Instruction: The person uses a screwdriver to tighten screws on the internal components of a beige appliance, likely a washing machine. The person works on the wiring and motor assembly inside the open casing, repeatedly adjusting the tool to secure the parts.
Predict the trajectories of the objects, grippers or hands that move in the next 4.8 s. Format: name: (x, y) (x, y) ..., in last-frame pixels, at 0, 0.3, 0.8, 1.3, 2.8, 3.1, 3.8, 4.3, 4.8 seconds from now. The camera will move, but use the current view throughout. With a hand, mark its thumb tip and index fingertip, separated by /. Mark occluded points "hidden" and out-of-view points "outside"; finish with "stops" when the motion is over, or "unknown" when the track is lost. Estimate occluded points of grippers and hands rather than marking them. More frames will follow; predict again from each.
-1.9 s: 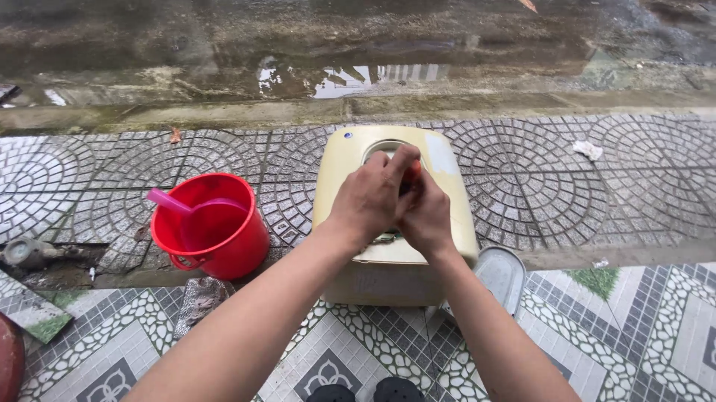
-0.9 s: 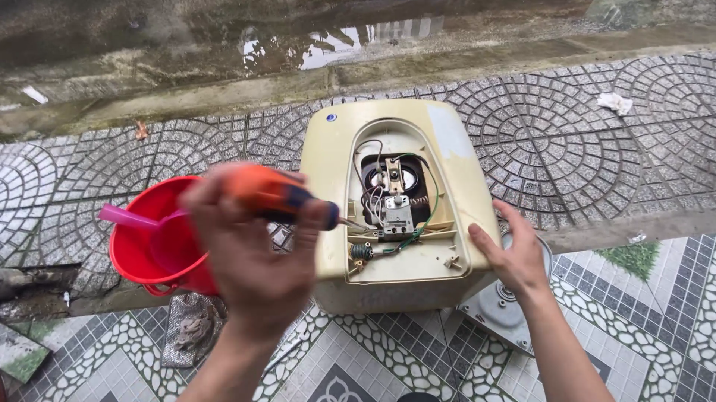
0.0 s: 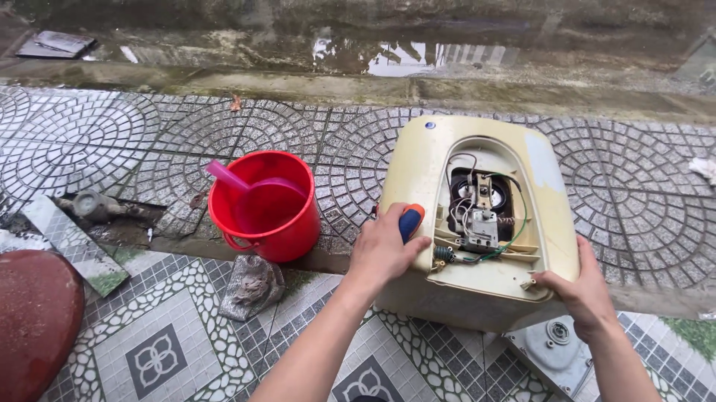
orange and blue screwdriver: (409, 222) (406, 224) (399, 230) (398, 230) (514, 177) (516, 177) (508, 171) (539, 190) (517, 178)
left hand: (429, 239)/(410, 213) (428, 238)/(408, 215) (426, 240)/(403, 217) (424, 237)/(400, 218) (512, 210)/(534, 130) (506, 213)/(537, 133) (506, 207)/(536, 131) (502, 220)/(559, 167) (501, 207)/(534, 138)
right hand: (536, 277)/(561, 236) (532, 276)/(557, 239) (523, 257)/(569, 214) (506, 287)/(513, 270) (470, 244)/(476, 248) (461, 243)/(469, 245) (452, 249)/(460, 236) (460, 256)/(457, 248) (462, 248)/(458, 243)

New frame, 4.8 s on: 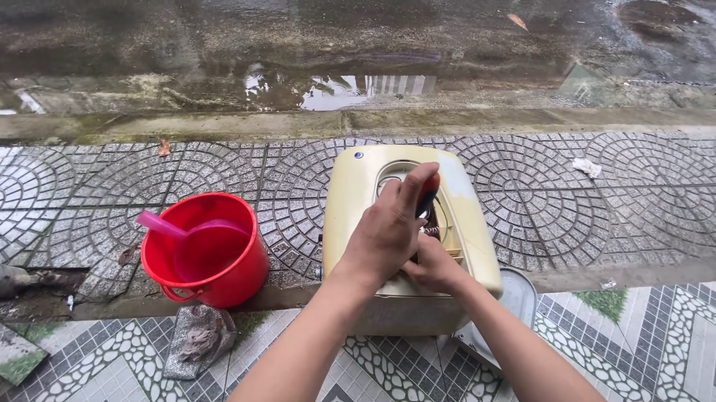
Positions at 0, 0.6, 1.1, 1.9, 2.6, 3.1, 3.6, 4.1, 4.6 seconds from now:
orange and blue screwdriver: (427, 194) (424, 194) (410, 199) (405, 191) (405, 196) (404, 193) (424, 209) (423, 209) (417, 197)
left hand: (420, 220)/(433, 161) (422, 217)/(433, 162) (416, 219)/(421, 167) (415, 209)/(414, 164) (405, 225)/(413, 167) (415, 219)/(407, 170) (422, 232)/(421, 184) (418, 228)/(430, 181) (404, 221)/(426, 164)
right hand: (402, 260)/(398, 256) (402, 261)/(399, 253) (405, 262)/(402, 241) (401, 222)/(418, 185) (395, 269)/(392, 264) (400, 266)/(391, 263) (392, 274)/(385, 271) (397, 277)/(396, 272) (399, 274)/(399, 267)

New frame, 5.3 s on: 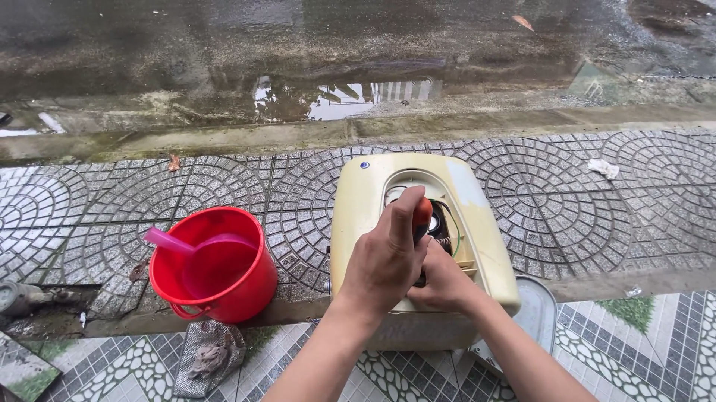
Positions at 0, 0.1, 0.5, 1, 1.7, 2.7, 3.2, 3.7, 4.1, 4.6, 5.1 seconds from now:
orange and blue screwdriver: (422, 219) (422, 218) (406, 219) (411, 211) (413, 219) (416, 215) (417, 220) (421, 217) (423, 216) (418, 216) (426, 218)
left hand: (421, 239)/(420, 190) (421, 238)/(421, 189) (420, 231)/(429, 205) (417, 239)/(422, 199) (402, 237)/(416, 186) (422, 238)/(414, 187) (425, 241)/(421, 188) (423, 236)/(423, 188) (414, 245)/(427, 184) (422, 235)/(424, 189) (429, 241)/(436, 188)
right hand: (404, 286)/(404, 282) (407, 288)/(406, 282) (407, 289)/(408, 283) (407, 285)/(408, 276) (407, 273)/(411, 271) (400, 275)/(406, 274) (396, 276)/(404, 273) (399, 273)/(407, 274) (410, 274)/(416, 271) (401, 271)/(407, 279) (398, 275)/(405, 276)

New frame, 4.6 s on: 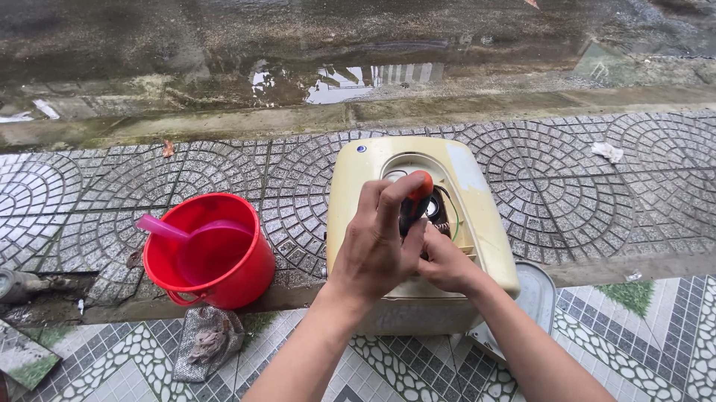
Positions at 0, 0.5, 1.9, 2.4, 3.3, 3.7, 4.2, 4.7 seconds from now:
orange and blue screwdriver: (416, 199) (424, 202) (415, 205) (407, 210) (365, 185) (332, 199) (328, 201) (314, 202)
left hand: (421, 219)/(423, 170) (427, 225)/(435, 169) (419, 231)/(433, 159) (395, 233)/(439, 165) (393, 188)/(372, 152) (310, 162)/(288, 148) (304, 159)/(281, 150) (287, 164)/(260, 156)
right hand: (399, 256)/(405, 265) (395, 260)/(403, 262) (405, 234)/(443, 165) (402, 239)/(432, 170) (399, 285)/(398, 262) (467, 275)/(428, 269) (438, 269)/(432, 293) (398, 287)/(399, 264)

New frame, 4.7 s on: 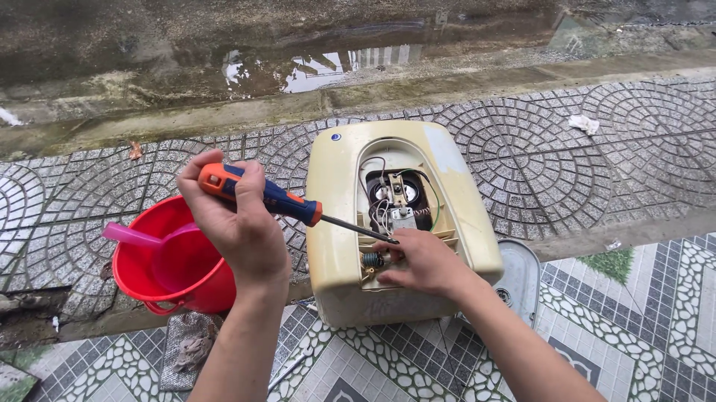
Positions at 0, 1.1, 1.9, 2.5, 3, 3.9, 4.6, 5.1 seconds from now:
orange and blue screwdriver: (280, 201) (363, 211) (405, 188) (409, 194) (440, 193) (424, 192) (401, 189) (389, 191)
left hand: (245, 162)/(214, 156) (387, 205)/(367, 178) (430, 204)/(420, 157) (426, 214)/(418, 170) (415, 211)/(450, 178) (414, 215)/(449, 169) (419, 207)/(413, 153) (414, 201)/(397, 156)
right hand: (383, 280)/(382, 256) (385, 272)/(383, 256) (382, 270)/(382, 265) (387, 268)/(396, 274) (393, 269)/(405, 274) (381, 283)/(403, 278) (382, 283)/(380, 252) (384, 289)/(377, 251)

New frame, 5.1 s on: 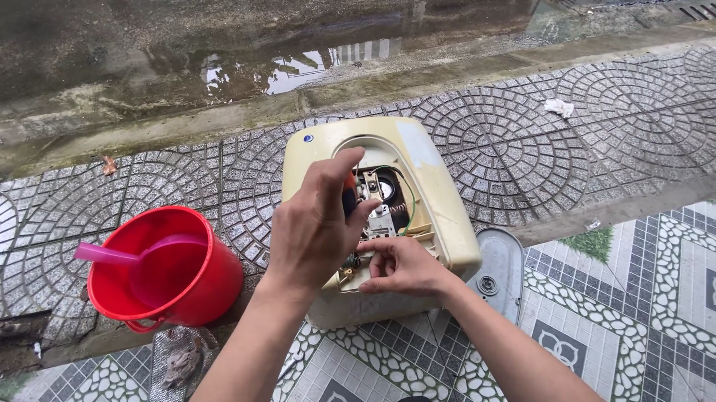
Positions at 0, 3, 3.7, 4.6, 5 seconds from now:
orange and blue screwdriver: (349, 194) (367, 188) (348, 194) (353, 194) (357, 199)
left hand: (377, 201)/(352, 158) (380, 207)/(375, 159) (357, 210)/(364, 154) (358, 211)/(375, 152) (365, 217)/(375, 163)
right hand: (360, 291)/(353, 253) outside (363, 253)/(375, 259) (360, 267)/(366, 282) (356, 265)/(364, 280)

